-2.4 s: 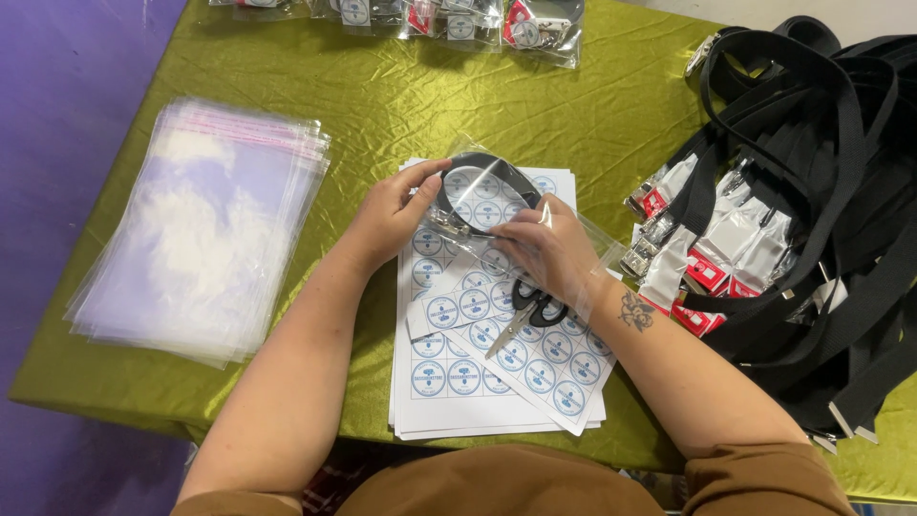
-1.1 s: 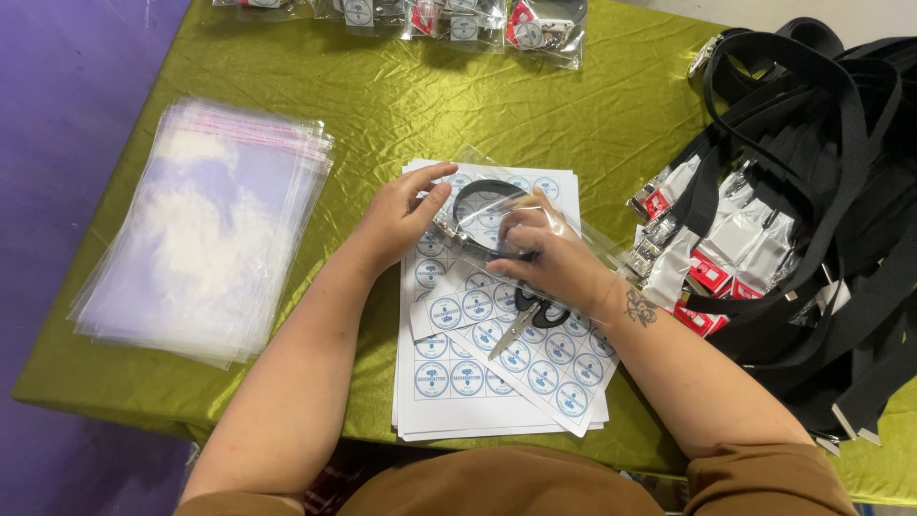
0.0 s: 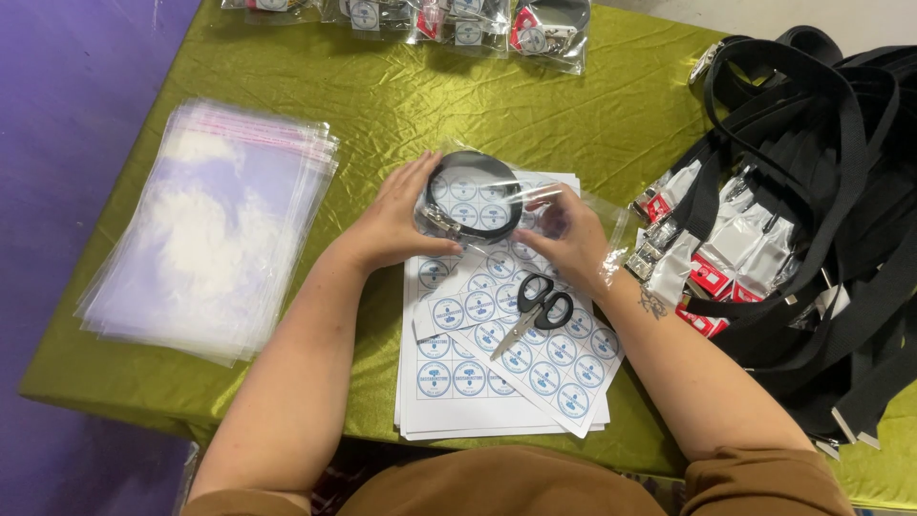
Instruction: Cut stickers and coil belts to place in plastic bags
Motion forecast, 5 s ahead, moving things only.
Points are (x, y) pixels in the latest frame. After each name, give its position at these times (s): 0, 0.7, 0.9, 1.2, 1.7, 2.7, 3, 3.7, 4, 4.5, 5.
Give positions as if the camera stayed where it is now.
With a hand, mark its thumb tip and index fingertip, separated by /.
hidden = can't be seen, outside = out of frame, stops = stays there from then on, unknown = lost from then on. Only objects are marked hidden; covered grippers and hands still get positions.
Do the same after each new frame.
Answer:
coiled black belt: (473, 198) (471, 179) (453, 162) (444, 171) stops
clear plastic bag: (519, 215) (507, 183) (498, 160) (487, 170) stops
black-handled scissors: (532, 314) (532, 314) (532, 314) (527, 319) (567, 303) (579, 271) (577, 283) (536, 338) stops
strip of round stickers: (464, 308) (464, 308) (464, 308) (477, 305) (485, 291) (503, 287) (497, 268) (494, 281) (499, 286) stops
left hand: (465, 257)/(440, 155) (454, 229)/(454, 171) (466, 224)/(457, 172) (496, 329)/(484, 287) (486, 312)/(490, 276) (507, 277)/(509, 266) (494, 264)/(491, 271) (495, 278)/(487, 289) (500, 284)/(493, 295) stops
right hand: (508, 236)/(532, 215) (572, 188)/(565, 169) (659, 164)/(662, 139) (551, 307)/(537, 302) (589, 313)/(584, 291) (541, 284)/(558, 272) (547, 295)/(555, 291) (534, 361)/(510, 356) stops

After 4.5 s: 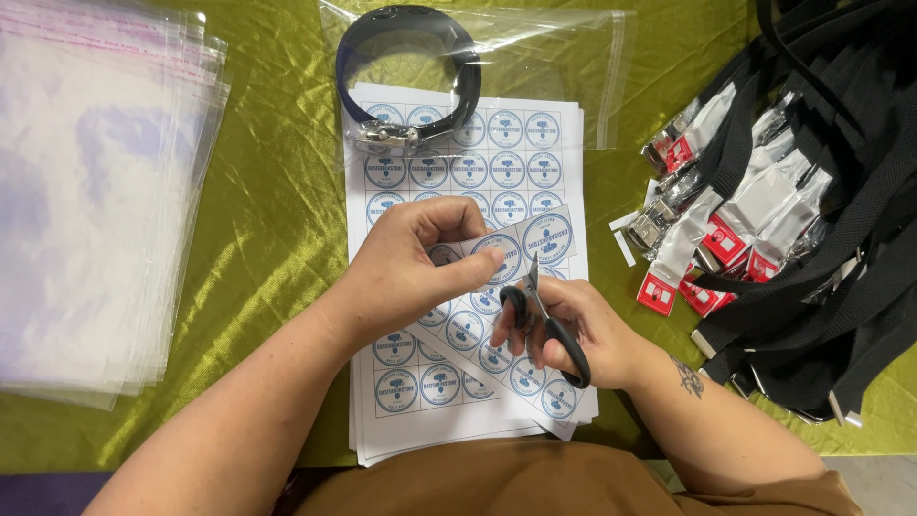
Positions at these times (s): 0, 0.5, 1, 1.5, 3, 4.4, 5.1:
black-handled scissors: (537, 310) (536, 307) (531, 298) (528, 294) (513, 300) (525, 281) (541, 286)
strip of round stickers: (494, 257) (494, 255) (490, 249) (489, 248) (426, 304) (420, 299) (456, 292)
single round logo sticker: hidden hidden (543, 226) (541, 223) (508, 236) (503, 215) (534, 239)
left hand: (494, 248)/(487, 261) (493, 249)/(487, 259) (489, 243)/(484, 251) (487, 239)/(482, 250) (466, 266)/(510, 234) (459, 254)/(506, 213) (503, 258)/(526, 232)
right hand: (545, 358)/(504, 325) (542, 355)/(506, 328) (524, 344)/(513, 331) (515, 333)/(514, 331) (506, 338)/(528, 338) (523, 322)/(557, 309) (546, 266)/(548, 253)

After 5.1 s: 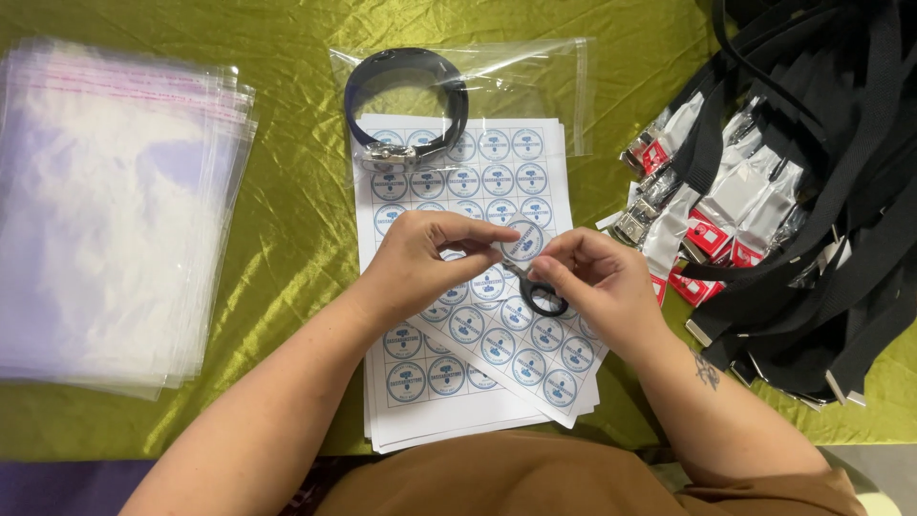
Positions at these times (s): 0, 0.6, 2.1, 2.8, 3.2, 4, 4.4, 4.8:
coiled black belt: (405, 106) (405, 106) (426, 133) (430, 149) (432, 151) (437, 153) stops
clear plastic bag: (463, 102) (463, 102) (464, 140) (502, 163) (503, 167) (503, 176) (500, 188) (499, 190)
single round logo sticker: (523, 241) (531, 249) (538, 157) (453, 189) (437, 195) (424, 202) (424, 206) (419, 210)
left hand: (496, 257)/(514, 234) (517, 278)/(522, 251) (363, 116)/(372, 84) (391, 219)/(418, 133) (397, 202)/(420, 137) (388, 202)/(420, 139) (387, 221)/(422, 144) (385, 222)/(420, 140)
right hand: (537, 265)/(539, 254) (549, 252)/(549, 228) (557, 165)/(546, 150) (480, 192)/(469, 173) (466, 199)/(458, 185) (451, 209)/(437, 191) (467, 216)/(437, 191) (458, 219)/(431, 192)

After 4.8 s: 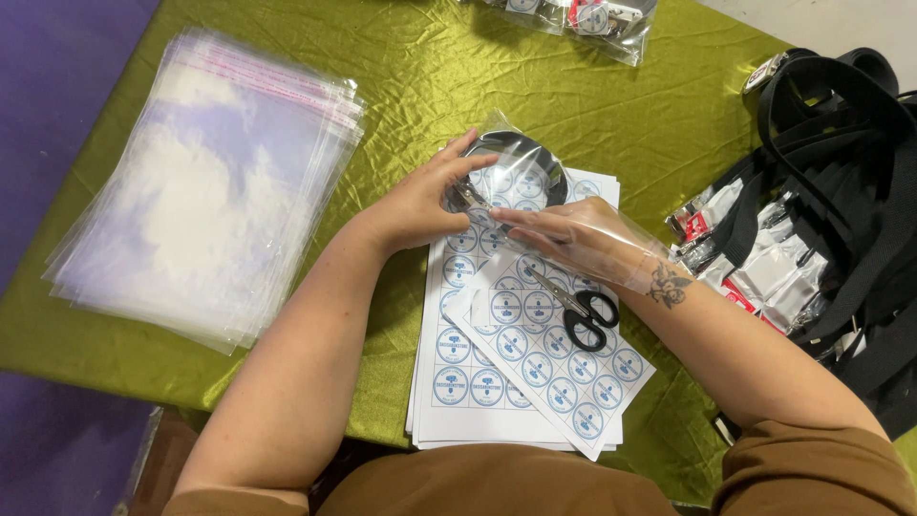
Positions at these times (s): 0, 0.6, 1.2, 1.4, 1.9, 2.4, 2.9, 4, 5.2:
coiled black belt: (513, 178) (514, 152) (527, 168) (543, 183) (545, 209) (530, 206) (524, 206) (521, 206) (535, 200)
clear plastic bag: (559, 215) (565, 156) (582, 135) (601, 133) (591, 170) (572, 160) (570, 158) (570, 153) (549, 191)
left hand: (454, 223)/(499, 159) (515, 199)/(472, 135) (487, 143)/(477, 131) (485, 137)/(495, 119) (520, 176)/(515, 165) (495, 160)/(492, 155) (486, 153)/(478, 143) (470, 140)/(483, 120) (502, 195)/(501, 144)
right hand: (520, 233)/(500, 206) (716, 138)/(718, 110) (624, 150)/(619, 149) (662, 155)/(655, 153) (657, 188)/(650, 180) (615, 196)/(620, 179) (627, 191)/(654, 165) (622, 193)/(632, 167) (639, 175)/(635, 179)

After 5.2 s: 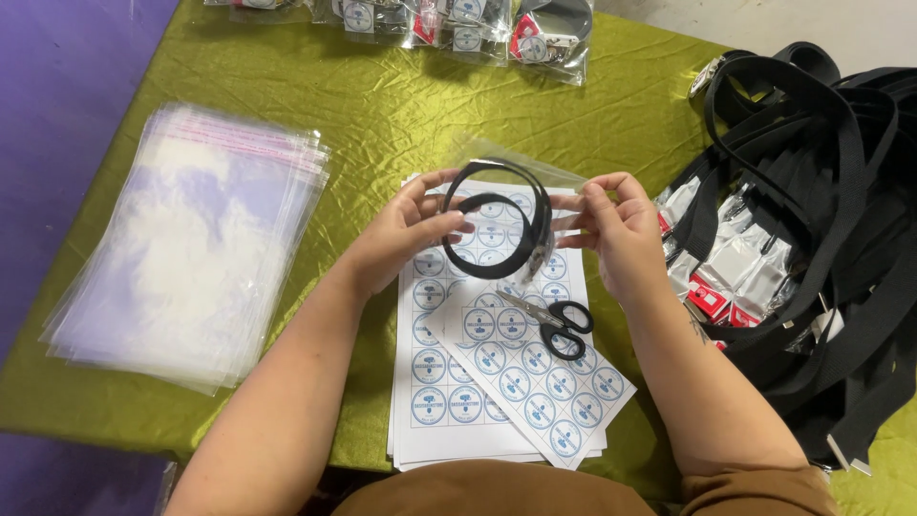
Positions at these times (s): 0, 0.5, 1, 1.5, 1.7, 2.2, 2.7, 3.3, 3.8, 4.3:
coiled black belt: (496, 221) (474, 176) (494, 200) (500, 194) (516, 164) outside (550, 7) (533, 4) (526, 7) (555, 24)
clear plastic bag: (507, 211) (484, 191) (494, 205) (500, 198) (515, 170) outside (550, 12) (533, 9) (527, 12) (554, 30)
left hand: (458, 220)/(458, 173) (420, 172)/(455, 163) (446, 187)/(473, 184) (452, 186)/(463, 186) (439, 173)/(448, 179) (425, 167)/(434, 161) (424, 166)/(437, 164) (430, 169)/(443, 167) (432, 170)/(447, 168) (438, 168)/(448, 170)
right hand: (591, 186)/(589, 190) (574, 194)/(553, 202) (539, 218)/(535, 206) (543, 217)/(539, 198) (564, 182)/(561, 170) outside outside/(599, 7) outside outside unknown

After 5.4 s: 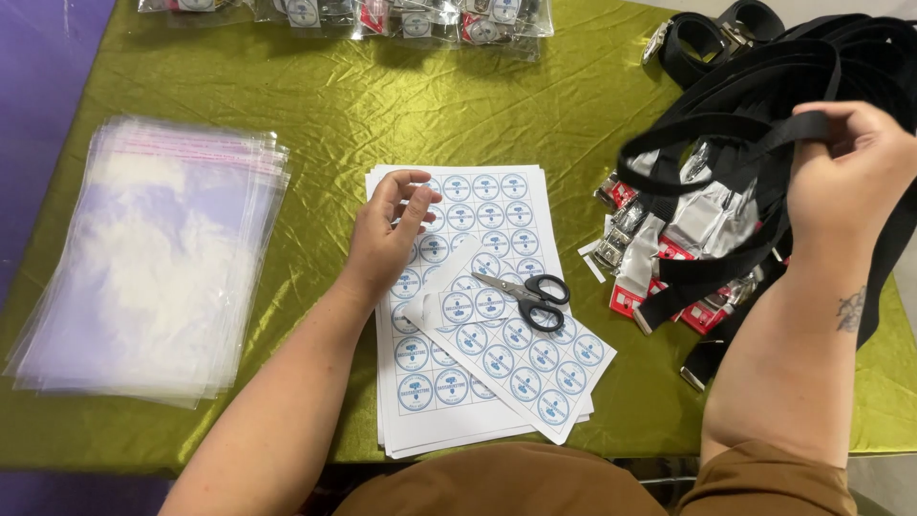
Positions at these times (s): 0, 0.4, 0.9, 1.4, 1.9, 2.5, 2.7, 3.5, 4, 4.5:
black belt with red and white tag: (745, 132) (698, 115) (551, 148) (541, 149) (538, 149) (530, 154) (523, 156) (501, 179) (501, 173) (504, 183)
left hand: (424, 192)/(430, 183) (456, 216)/(458, 187) (454, 241)/(459, 208) (371, 204)/(344, 167) (394, 211)/(395, 174) (466, 246)/(457, 212) (483, 269)/(474, 222) (311, 177)/(332, 161) (432, 218)/(406, 180) (432, 216)/(430, 194)
right hand: (813, 137)/(792, 117) (706, 147)/(731, 104) (568, 169)/(563, 162) (582, 164)/(545, 167) (569, 170)/(533, 173) (549, 187)/(522, 184) (535, 189)/(509, 185) (589, 154)/(552, 152) (565, 163)/(537, 154) (544, 174)/(524, 155)

